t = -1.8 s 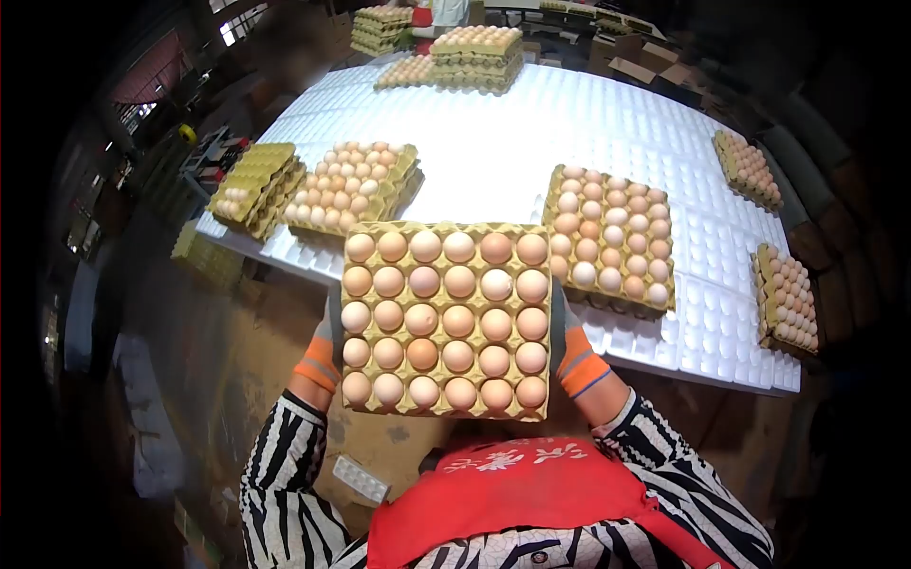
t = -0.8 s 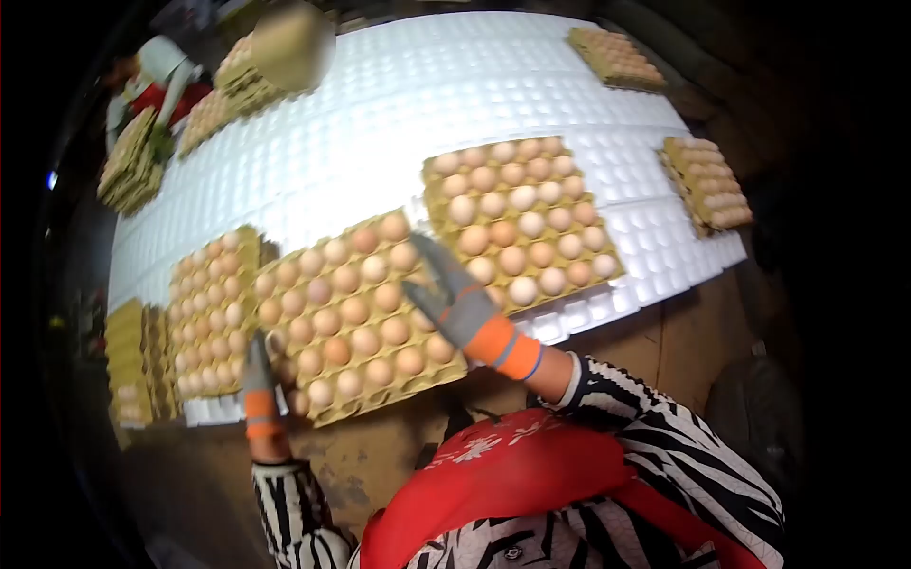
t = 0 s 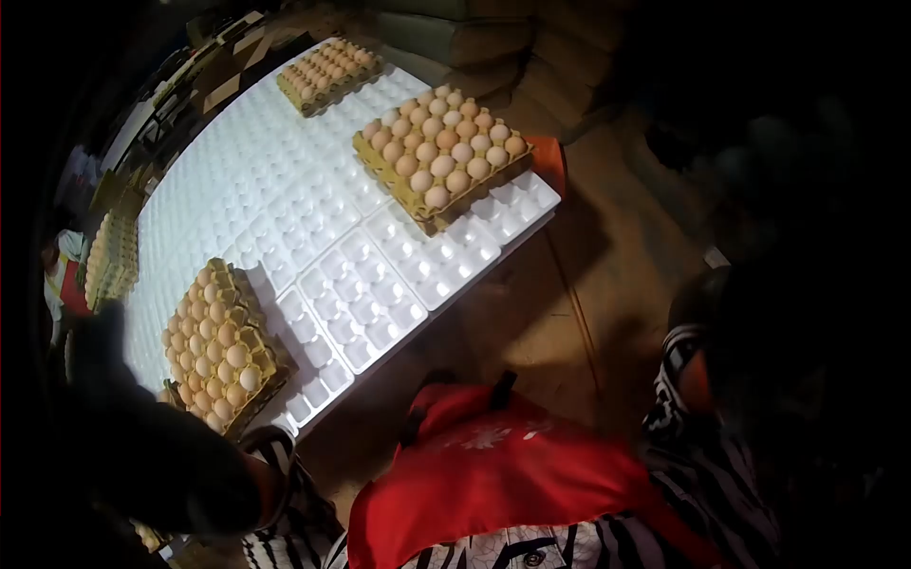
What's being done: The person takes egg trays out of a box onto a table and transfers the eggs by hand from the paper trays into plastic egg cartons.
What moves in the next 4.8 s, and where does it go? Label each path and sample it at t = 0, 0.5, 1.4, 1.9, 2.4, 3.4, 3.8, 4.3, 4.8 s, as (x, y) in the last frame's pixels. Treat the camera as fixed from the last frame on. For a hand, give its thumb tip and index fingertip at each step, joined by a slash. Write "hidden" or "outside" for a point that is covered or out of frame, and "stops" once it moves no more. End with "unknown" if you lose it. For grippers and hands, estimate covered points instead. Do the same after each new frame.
yellow paper egg tray: (443, 145) (443, 145) (440, 160) (441, 156) (448, 186) stops
handful of brown eggs: hidden hidden hidden hidden hidden (482, 191) (453, 160) (375, 127) (355, 148)
handful of brown eggs: hidden hidden hidden hidden hidden (517, 169) (514, 132) (447, 88) (414, 111)
left hand: (240, 489)/(124, 346) (465, 22)/outside (382, 174)/(396, 184) (406, 172)/(390, 178) (405, 217)/(382, 209) (512, 183)/(499, 165) (492, 151)/(472, 132) (390, 110)/(372, 104) (342, 139)/(336, 122)
right hand: (705, 233)/(711, 131) (658, 60)/(661, 27) (498, 132)/(489, 133) (497, 128)/(490, 125) (511, 150)/(504, 135) (529, 167)/(514, 149) (519, 142)/(500, 120) (441, 82)/(433, 78) (415, 89)/(408, 84)

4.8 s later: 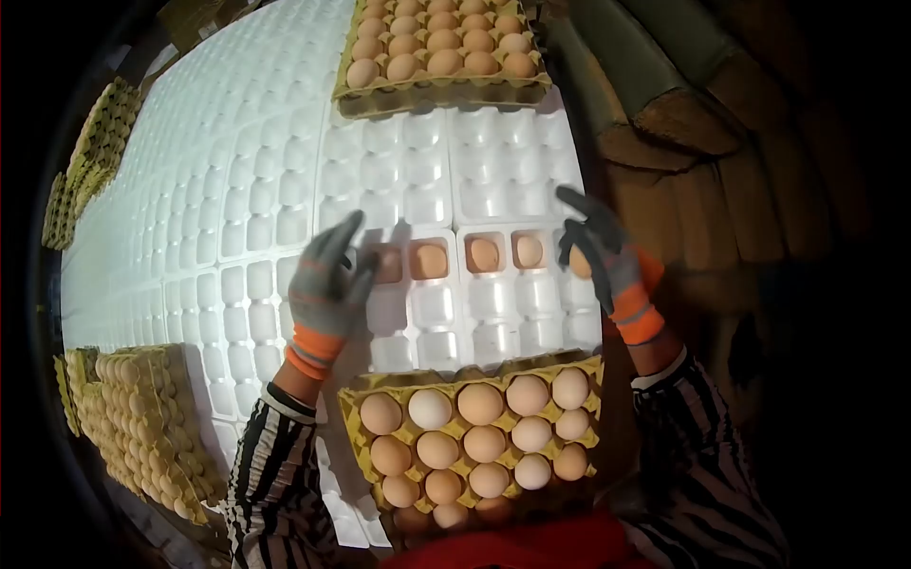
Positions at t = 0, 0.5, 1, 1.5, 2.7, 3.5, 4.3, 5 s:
handful of brown eggs: hidden hidden (546, 477) (459, 400) (378, 207) (383, 218) stops
handful of brown eggs: hidden hidden (608, 436) (573, 426) (525, 199) (524, 208) stops
handful of brown eggs: hidden hidden hidden hidden hidden hidden (541, 558) (562, 526)
left hand: (356, 261)/(358, 216) (508, 531)/(521, 490) (568, 503)/(574, 482) (473, 423)/(476, 377) (349, 182)/(344, 146) (413, 384)/(417, 341) outside outside/(408, 556)
right hand: (562, 226)/(557, 195) (609, 485)/(608, 462) (593, 458)/(610, 426) (579, 451)/(584, 430) (557, 155)/(553, 134) (572, 457)/(559, 438) outside/(546, 557) (594, 531)/(556, 516)

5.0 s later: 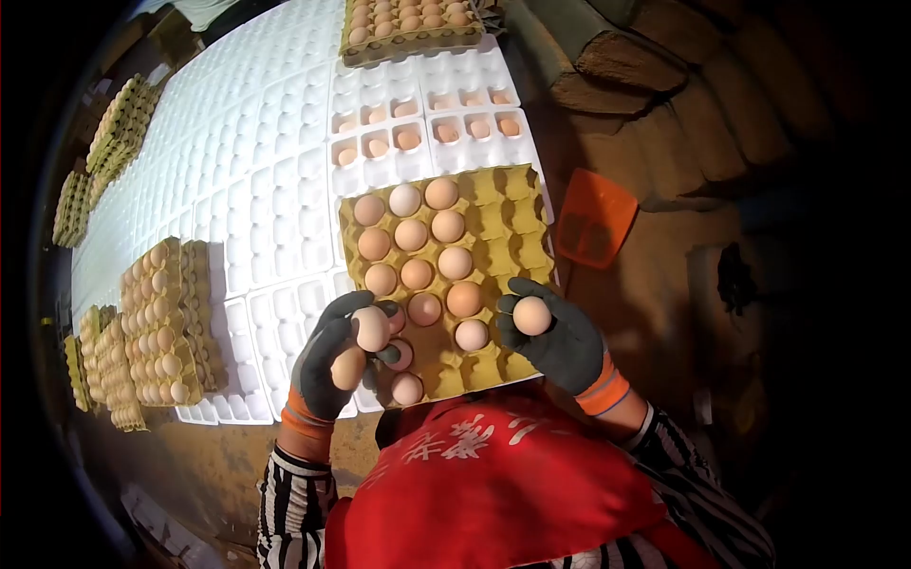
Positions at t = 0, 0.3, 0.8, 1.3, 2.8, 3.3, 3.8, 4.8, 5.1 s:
handful of brown eggs: (360, 346) (361, 299) (389, 286) (328, 265) (374, 98) stops
handful of brown eggs: (531, 316) (525, 324) (515, 332) (467, 289) (466, 81) stops
handful of brown eggs: hidden hidden hidden hidden hidden (409, 264) (366, 205) (383, 177) (351, 187)
handful of brown eggs: hidden hidden hidden hidden hidden (490, 255) (512, 194) (501, 151) (486, 156)
left hand: (352, 332)/(376, 308) (380, 317)/(382, 287) (418, 334)/(420, 295) (338, 281)/(318, 241) (339, 191)/(337, 161) (400, 274)/(401, 239) (359, 217)/(366, 175) (374, 161)/(386, 146) (345, 172)/(345, 147)
right hand: (556, 296)/(516, 284) (537, 306)/(501, 287) (503, 348)/(501, 302) (475, 314)/(458, 276) (535, 157)/(521, 128) (487, 256)/(478, 227) (498, 193)/(493, 147) (486, 131)/(476, 124) (506, 142)/(491, 129)

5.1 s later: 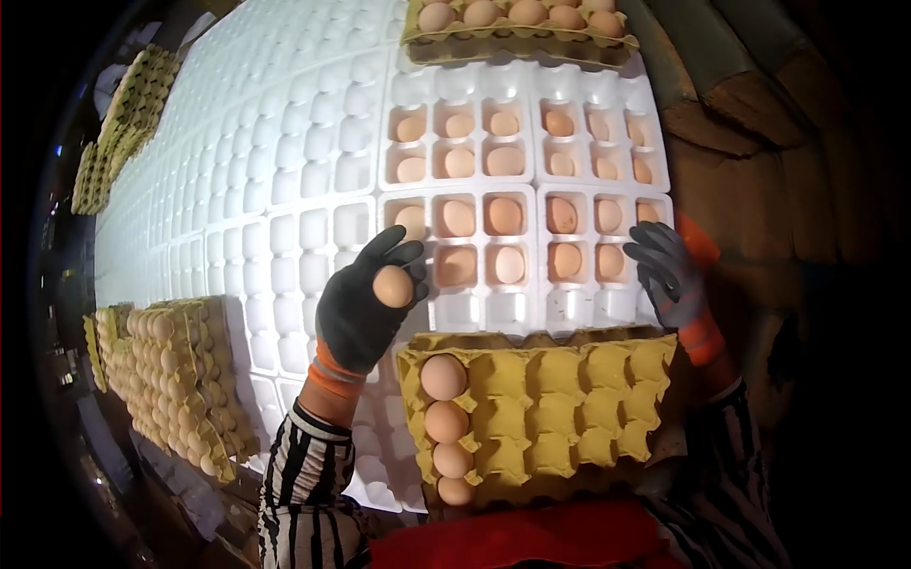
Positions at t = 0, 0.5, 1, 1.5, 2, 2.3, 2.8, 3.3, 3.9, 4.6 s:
handful of brown eggs: (413, 279) (457, 267) stops
handful of brown eggs: hidden hidden (457, 524) (447, 561) (409, 551) (361, 465) (426, 387) (283, 245) (302, 153) hidden
handful of brown eggs: hidden hidden hidden hidden (445, 449) (445, 449) (470, 376) (340, 234) (350, 121) hidden
left hand: (406, 281)/(405, 234) (348, 335)/(328, 288) (465, 555)/(472, 545) outside/(454, 559) (397, 553)/(401, 517) (344, 464)/(350, 420) (438, 450)/(437, 410) (297, 255)/(273, 231) (312, 128)/(297, 98) (453, 508)/(404, 472)
right hand: (646, 264)/(633, 244) (739, 358)/(711, 323) (496, 542)/(464, 542) (490, 510)/(443, 518) (462, 484)/(468, 471) (465, 502)/(463, 479) (451, 441)/(421, 388) (322, 269)/(325, 220) (334, 121)/(324, 102) (643, 478)/(671, 434)

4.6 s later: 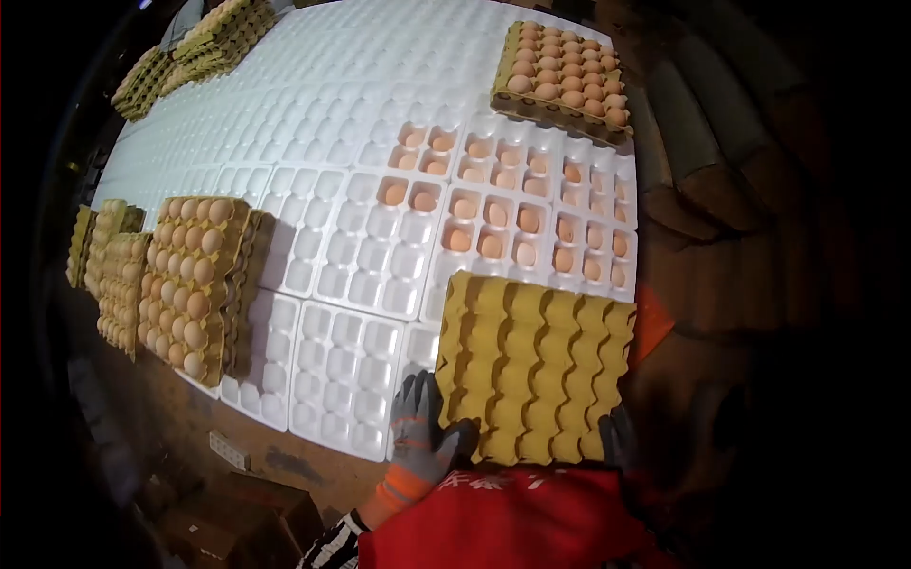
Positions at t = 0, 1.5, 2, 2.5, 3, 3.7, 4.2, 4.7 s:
yellow paper egg tray: (535, 370) (116, 280) stops
handful of brown eggs: hidden (431, 459) (447, 446) (439, 446) (445, 395) (352, 196) hidden hidden
handful of brown eggs: hidden (578, 467) (560, 451) (571, 441) (493, 419) (411, 242) hidden hidden
left hand: (457, 431)/(428, 379) (424, 483)/(442, 455) (443, 444)/(448, 424) (430, 457)/(435, 435) (434, 431)/(444, 399) (363, 190)/(368, 167) (335, 245)/(341, 218) (439, 395)/(456, 364)
right hand: (614, 430)/(634, 397) (557, 488)/(572, 467) (554, 466)/(560, 438) (554, 457)/(562, 416) (487, 433)/(499, 400) (406, 216)/(417, 196) (398, 259)/(404, 229) (495, 406)/(485, 378)

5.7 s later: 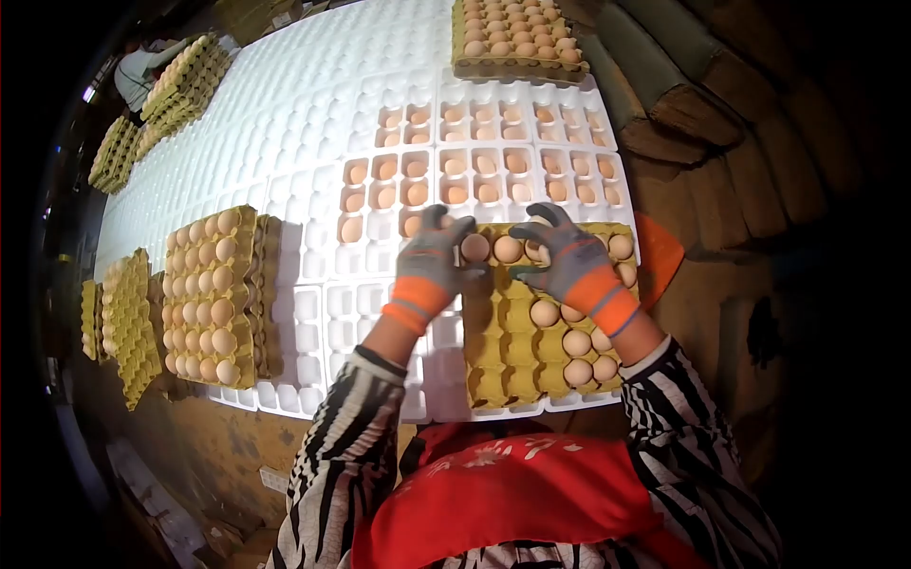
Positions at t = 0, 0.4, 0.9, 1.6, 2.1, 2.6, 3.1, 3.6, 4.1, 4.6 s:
handful of brown eggs: (464, 248) (357, 260) (372, 235) hidden hidden hidden hidden hidden hidden hidden
handful of brown eggs: (522, 250) (473, 205) (405, 243) (392, 289) hidden hidden hidden hidden hidden hidden
handful of brown eggs: hidden hidden hidden hidden hidden (561, 357) (519, 321) (479, 296) (306, 312) (308, 369)
handful of brown eggs: hidden hidden hidden hidden (628, 365) (662, 362) (663, 332) (612, 306) (366, 308) (382, 335)
left hand: (479, 266)/(475, 227) (380, 274)/(362, 245) (375, 230)/(384, 205) (339, 262)/(335, 233) (475, 355)/(483, 314) (562, 351)/(570, 338) (524, 311)/(529, 283) (493, 325)/(482, 283) (320, 329)/(315, 297) (318, 378)/(307, 351)
right hand: (525, 269)/(516, 231) (463, 219)/(476, 193) (395, 239)/(394, 234) (378, 299)/(377, 272) (623, 387)/(627, 360) (659, 376)/(657, 347) (658, 344)/(656, 306) (597, 324)/(605, 292) (359, 322)/(357, 296) (391, 340)/(377, 313)

